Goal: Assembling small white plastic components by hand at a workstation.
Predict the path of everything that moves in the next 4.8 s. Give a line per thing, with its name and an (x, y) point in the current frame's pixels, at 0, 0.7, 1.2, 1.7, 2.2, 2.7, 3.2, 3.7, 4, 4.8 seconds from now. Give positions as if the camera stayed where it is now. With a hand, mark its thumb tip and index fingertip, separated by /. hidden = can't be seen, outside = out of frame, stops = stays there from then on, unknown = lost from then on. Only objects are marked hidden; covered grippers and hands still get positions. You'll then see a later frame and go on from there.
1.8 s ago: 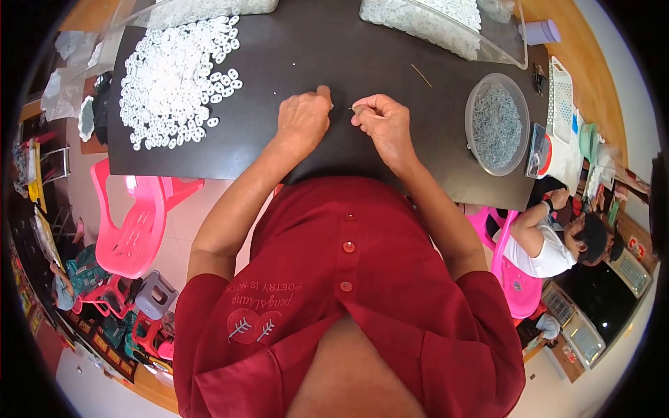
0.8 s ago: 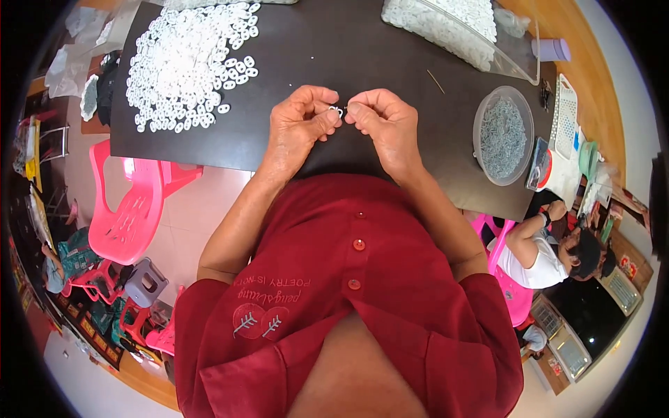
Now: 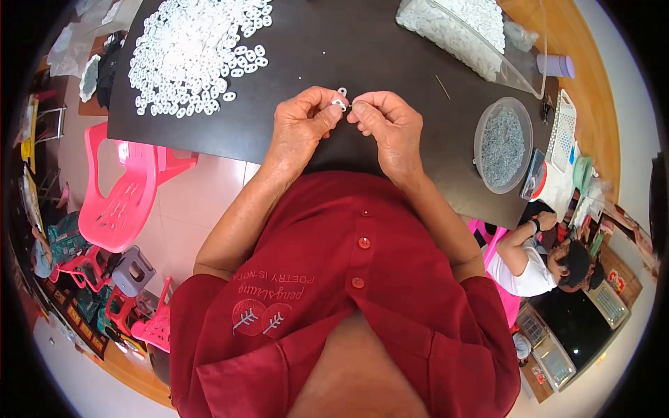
white oval plastic piece: (339, 104) (340, 110) (334, 113) (332, 118) (320, 111) hidden hidden hidden (333, 115) (336, 114)
white oval plastic piece: (342, 92) (342, 92) (342, 92) (342, 92) (340, 94) (350, 97) (342, 99) (339, 103) stops
small metal spring: (349, 106) (345, 111) (338, 116) (334, 120) (326, 108) (331, 107) (338, 108) (335, 111) (335, 111) hidden
left hand: (341, 107)/(344, 104) (338, 114)/(339, 110) (331, 116)/(333, 111) (326, 118)/(328, 115) (319, 113)/(325, 111) (326, 107)/(328, 110) (334, 108)/(335, 114) (332, 109)/(333, 113) (332, 111)/(333, 115) (334, 112)/(336, 106)
right hand: (359, 106)/(355, 104) (354, 109)/(352, 108) (347, 113)/(342, 114) (340, 115)/(337, 117) (352, 93)/(347, 83) (355, 98)/(354, 93) (350, 98)/(346, 93) (347, 103)/(343, 97) stops

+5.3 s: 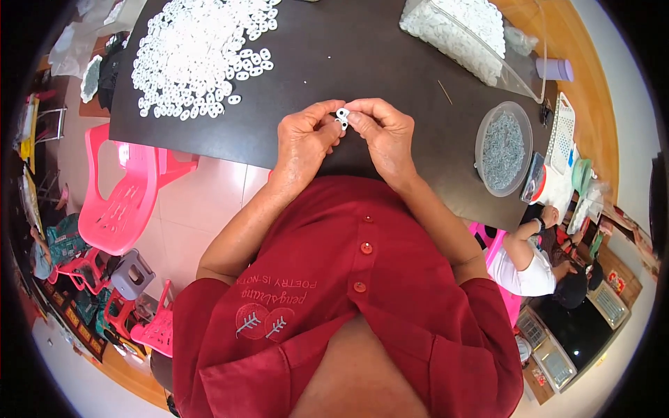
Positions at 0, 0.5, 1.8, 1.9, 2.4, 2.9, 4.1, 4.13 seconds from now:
white oval plastic piece: (343, 123) (340, 124) (340, 119) (339, 119) (339, 125) (338, 123) (345, 107) (345, 107)
left hand: (338, 123)/(345, 107) (336, 123)/(343, 107) (335, 115)/(340, 100) (334, 115)/(338, 99) (337, 118)/(341, 101) (332, 115)/(337, 102) (333, 99)/(343, 100) (332, 99)/(342, 99)
right hand: (351, 116)/(348, 111) (348, 117)/(344, 112) (343, 123)/(346, 106) (342, 124)/(345, 107) (352, 117)/(347, 107) (338, 129)/(342, 106) (343, 113)/(348, 100) (344, 113)/(347, 100)

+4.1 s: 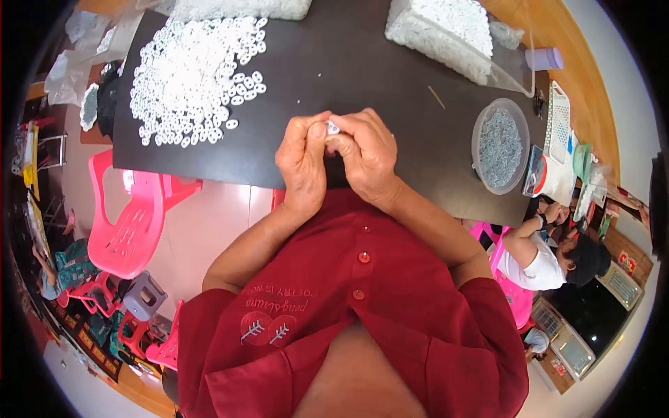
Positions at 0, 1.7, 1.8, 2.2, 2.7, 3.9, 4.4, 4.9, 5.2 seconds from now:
white oval plastic piece: (332, 131) (366, 145) (366, 145) hidden hidden (397, 145) (383, 148) (371, 151) (369, 154)
small metal spring: hidden hidden hidden hidden hidden (468, 143) (392, 152) (378, 155) (375, 157)
left hand: (318, 125)/(328, 123) (350, 142)/(352, 131) (361, 149)/(361, 139) (387, 158)/(388, 152) (392, 161)/(392, 158) (398, 146)/(401, 139) (383, 146)/(386, 146) (370, 149)/(375, 151) (369, 152)/(373, 154)
right hand: (332, 137)/(333, 124) (371, 147)/(377, 146) (367, 147)/(373, 146) (388, 153)/(391, 145) (476, 136)/(476, 132) (470, 146)/(472, 142) (398, 154)/(399, 146) (386, 154)/(387, 146) (380, 157)/(382, 148)

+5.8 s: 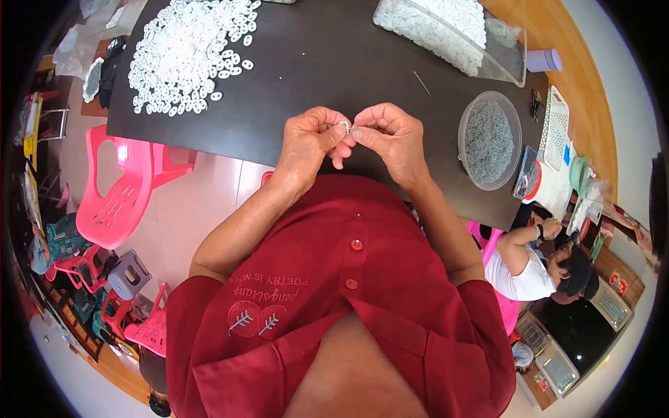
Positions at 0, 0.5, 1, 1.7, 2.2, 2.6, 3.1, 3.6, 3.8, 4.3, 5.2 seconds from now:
white oval plastic piece: (344, 125) (342, 129) (324, 123) (287, 118) (240, 110) (237, 111) (257, 99) (288, 107) (291, 109) (300, 118) (302, 125)
white oval plastic piece: (248, 65) (248, 65) (248, 65) (248, 65) (248, 65) (258, 68) (282, 98) (306, 110) (311, 112) (314, 113) (311, 117)
small metal spring: (350, 130) (346, 132) (329, 127) (292, 118) (246, 106) (242, 107) (265, 96) (295, 106) (299, 108) (307, 116) (307, 123)
left hand: (343, 123)/(349, 126) (342, 130)/(346, 135) (322, 124)/(327, 125) (288, 118)/(293, 119) (239, 107)/(245, 107) (234, 109)/(241, 110) (256, 97)/(262, 97) (285, 106)/(289, 105) (290, 110)/(294, 106) (300, 118)/(304, 111) (305, 124)/(307, 121)
right hand: (357, 129)/(358, 120) (351, 132)/(352, 124) (336, 125)/(337, 119) (297, 114)/(297, 110) (265, 65)/(265, 59) (265, 67)/(266, 60) (288, 98)/(286, 91) (310, 102)/(306, 101) (317, 106)/(311, 104) (322, 111)/(316, 104) (317, 116)/(312, 108)

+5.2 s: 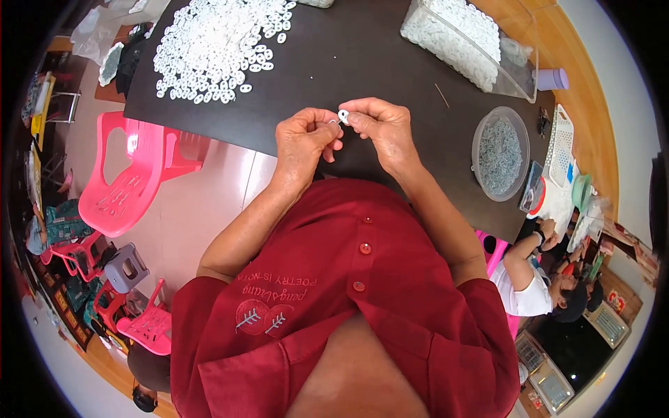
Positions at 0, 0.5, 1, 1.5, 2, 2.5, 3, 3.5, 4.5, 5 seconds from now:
white oval plastic piece: (333, 123) (333, 124) (336, 123) (339, 118) (338, 116) (340, 109) (335, 105) (340, 99) (340, 98) (345, 92)
white oval plastic piece: (344, 116) (338, 119) (337, 118) (336, 110) (339, 107) (340, 99) (336, 94) (342, 89) (343, 85) (350, 82)
left hand: (337, 122)/(339, 120) (335, 125)/(337, 115) (335, 123)/(337, 109) (330, 114)/(335, 106) (331, 110)/(335, 104) (330, 105)/(334, 92) (325, 97)/(329, 93) (329, 96)/(333, 88) (325, 98)/(332, 87) (329, 90)/(342, 76)
right hand: (348, 116)/(344, 108) (344, 118)/(340, 111) (345, 121)/(338, 114) (340, 122)/(339, 103) (343, 121)/(342, 102) (342, 112)/(344, 92) (336, 111)/(339, 91) (341, 102)/(348, 83) (331, 102)/(347, 82) (353, 94)/(358, 79)

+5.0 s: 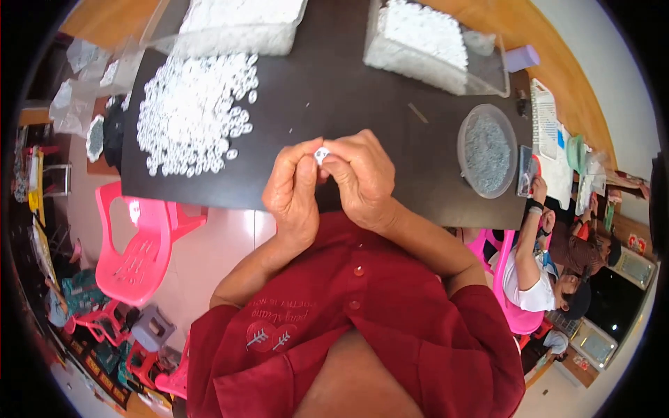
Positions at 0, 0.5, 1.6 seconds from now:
left hand: (306, 160)/(314, 144) (298, 174)/(297, 161) (330, 199)/(337, 181)
right hand: (329, 157)/(329, 144) (449, 39)/(451, 32) (427, 215)/(428, 211)

